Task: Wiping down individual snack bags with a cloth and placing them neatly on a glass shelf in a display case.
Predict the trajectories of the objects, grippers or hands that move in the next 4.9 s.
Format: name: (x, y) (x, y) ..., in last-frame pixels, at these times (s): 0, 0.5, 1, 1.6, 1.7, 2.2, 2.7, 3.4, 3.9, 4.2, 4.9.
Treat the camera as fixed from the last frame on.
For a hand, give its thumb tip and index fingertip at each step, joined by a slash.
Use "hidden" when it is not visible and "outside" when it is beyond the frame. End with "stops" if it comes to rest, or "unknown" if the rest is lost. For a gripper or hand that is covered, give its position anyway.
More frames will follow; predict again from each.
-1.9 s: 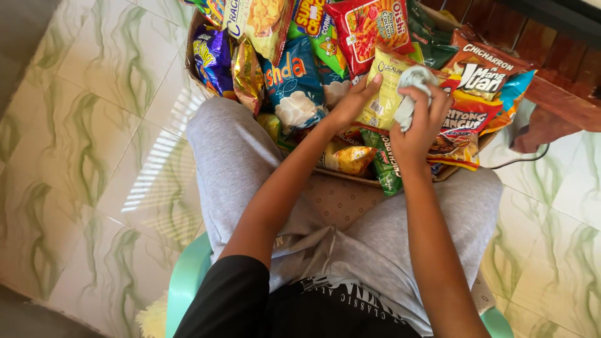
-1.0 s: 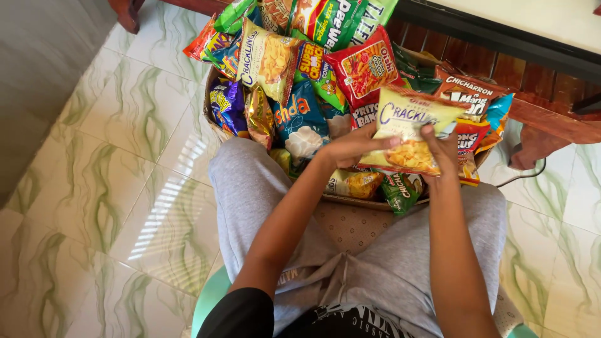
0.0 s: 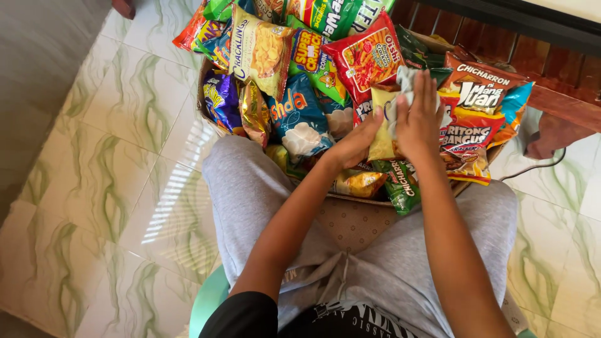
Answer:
pale blue cloth: (409, 94) (392, 141) (427, 130) (415, 147) (415, 147) (415, 147) (415, 147) (415, 147) (415, 147) (415, 147) (504, 138)
yellow Oishi Cracklings bag: (387, 127) (408, 121) (390, 94) (416, 108) (419, 102) (445, 83) (596, 23) outside outside outside hidden
left hand: (379, 109)/(391, 106) (374, 101)/(388, 106) (352, 78)/(371, 71) (407, 136)/(388, 70) (408, 129)/(383, 63) (427, 104)/(417, 70) (511, 67)/(528, 37) (536, 67)/(541, 35) (508, 99)/(548, 71) (429, 114)/(451, 95) (390, 142)/(407, 127)
right hand: (400, 97)/(420, 72) (386, 174)/(383, 140) (419, 150)/(437, 118) (450, 90)/(441, 96) (455, 89)/(445, 98) (449, 114)/(461, 88) (578, 53)/outside (578, 37)/outside (563, 67)/(575, 50) (444, 114)/(447, 86) (519, 137)/(532, 118)

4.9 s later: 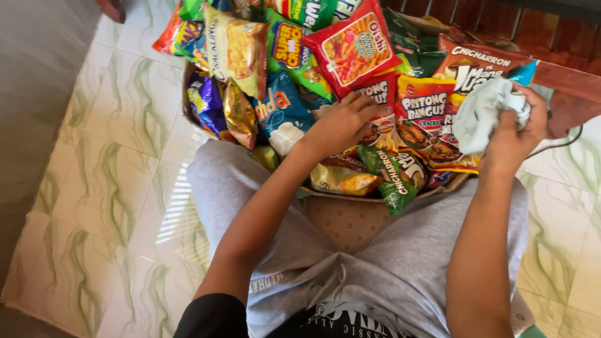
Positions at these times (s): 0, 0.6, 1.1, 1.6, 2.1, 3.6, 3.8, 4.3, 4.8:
pale blue cloth: (488, 113) (399, 113) (413, 114) (472, 101) (381, 104) (430, 100) (374, 81) (380, 145) (434, 72)
red Pritong Bangus cracker bag: (376, 105) (369, 103) (353, 108) (384, 107) (382, 88) (373, 104) (375, 111) (366, 99) (397, 91)
left hand: (369, 128)/(384, 111) (378, 128)/(365, 68) (359, 118)/(324, 45) (384, 117)/(373, 80) (365, 87)/(374, 78) (351, 85)/(367, 87) (359, 87)/(370, 88) (344, 82)/(364, 91) (387, 101)/(381, 67)
right hand: (505, 110)/(516, 89) (390, 117)/(405, 93) (424, 116)/(424, 96) (508, 109)/(505, 85) (375, 133)/(374, 104) (448, 108)/(443, 92) (388, 98)/(386, 71) (399, 159)/(377, 150) (395, 106)/(410, 78)

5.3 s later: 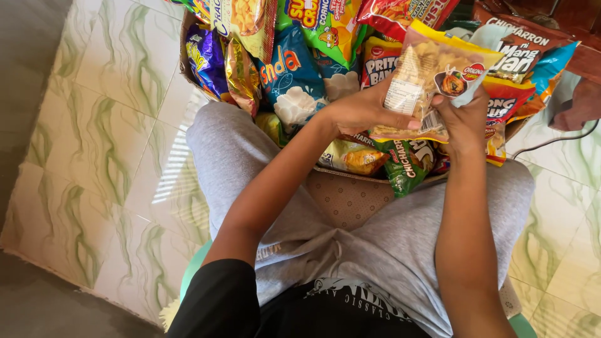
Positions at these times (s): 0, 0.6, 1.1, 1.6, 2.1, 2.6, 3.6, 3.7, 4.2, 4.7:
pale blue cloth: (484, 42) (523, 71) (506, 72) (433, 65) (489, 68) (501, 65) (478, 51) (468, 53) (444, 64) (493, 81)
red Pritong Bangus cracker bag: (434, 84) (413, 76) (404, 82) (408, 82) (432, 69) (437, 73) (432, 77) (425, 81) (421, 82) (434, 71)
left hand: (414, 127)/(420, 73) (406, 116)/(406, 82) (404, 113)/(397, 86) (406, 119)/(405, 83) (402, 113)/(407, 84) (402, 112)/(405, 104) (402, 111)/(408, 93) (403, 111)/(409, 87) (402, 111)/(409, 83) (404, 113)/(410, 82)
right hand: (433, 94)/(447, 78) (570, 80)/(553, 46) (534, 84)/(554, 62) (418, 87)/(431, 55) (473, 69)/(488, 54) (485, 64)/(480, 52) (461, 83)/(474, 52) (453, 84)/(463, 52) (433, 95)/(430, 73) (514, 77)/(513, 55)

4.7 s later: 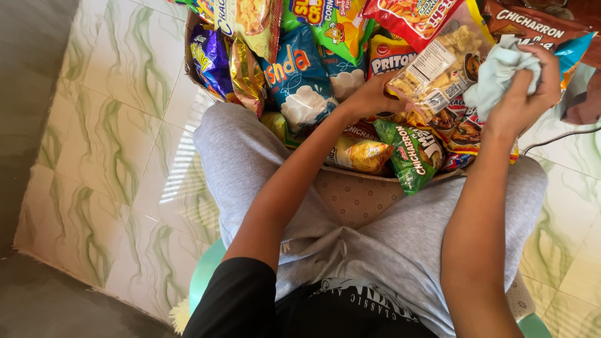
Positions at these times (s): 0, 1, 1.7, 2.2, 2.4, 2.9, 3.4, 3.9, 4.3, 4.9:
pale blue cloth: (502, 75) (453, 89) (461, 91) (440, 128) (441, 126) (440, 63) (449, 79) (438, 110) hidden hidden
red Pritong Bangus cracker bag: (441, 66) (445, 67) (439, 68) (446, 70) (445, 66) (443, 59) (443, 66) outside (556, 48) (474, 88)
left hand: (410, 109)/(416, 77) (413, 98)/(418, 78) (412, 94)/(415, 81) (413, 96)/(417, 78) (414, 95)/(417, 76) (411, 101)/(418, 88) (414, 100)/(417, 85) (413, 34)/(418, 6) (450, 134)/(487, 102) (425, 125)/(448, 60)
right hand: (525, 72)/(523, 49) (442, 98)/(446, 81) (456, 79)/(467, 68) (422, 134)/(422, 121) (429, 130)/(429, 116) (431, 84)/(428, 63) (435, 93)/(435, 71) (432, 117)/(432, 95) (509, 69)/(514, 48) (547, 85)/(525, 52)

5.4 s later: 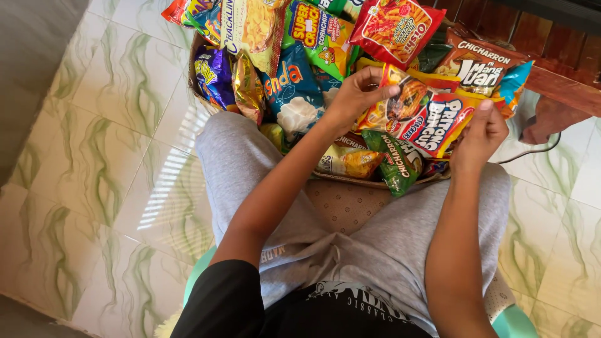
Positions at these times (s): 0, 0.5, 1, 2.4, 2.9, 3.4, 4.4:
red Pritong Bangus cracker bag: (423, 113) (422, 108) (414, 106) outside outside outside hidden
left hand: (395, 90)/(393, 81) (391, 74)/(398, 75) (375, 59)/(381, 61) outside outside outside (474, 34)/(509, 2)
right hand: (489, 104)/(471, 122) (477, 108)/(455, 117) (478, 106)/(453, 96) outside outside outside (515, 13)/outside

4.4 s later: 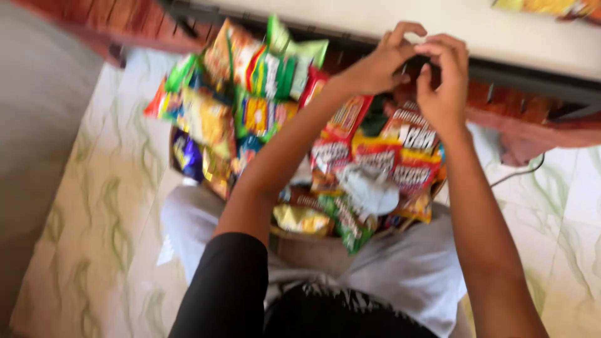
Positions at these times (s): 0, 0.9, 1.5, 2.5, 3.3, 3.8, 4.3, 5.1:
pale blue cloth: (368, 190) (375, 157) (364, 166) (309, 144) (354, 134) (362, 133) (372, 132) (342, 113)
red Pritong Bangus cracker bag: (329, 158) (343, 144) (349, 132) (336, 133) (309, 117) (324, 132) (333, 113) (334, 128)
left hand: (406, 80)/(429, 51) (345, 157)/(330, 125) (359, 168)/(343, 117) (343, 163)/(344, 138) (312, 137)/(314, 116) (300, 123)/(323, 100) (333, 151)/(336, 117) (342, 166)/(334, 113)
right hand: (426, 67)/(421, 53) (383, 148)/(375, 126) (364, 152)/(359, 134) (322, 157)/(312, 135) (367, 117)/(366, 105) (323, 146)/(343, 105) (361, 122)/(375, 101) (352, 123)/(352, 94)

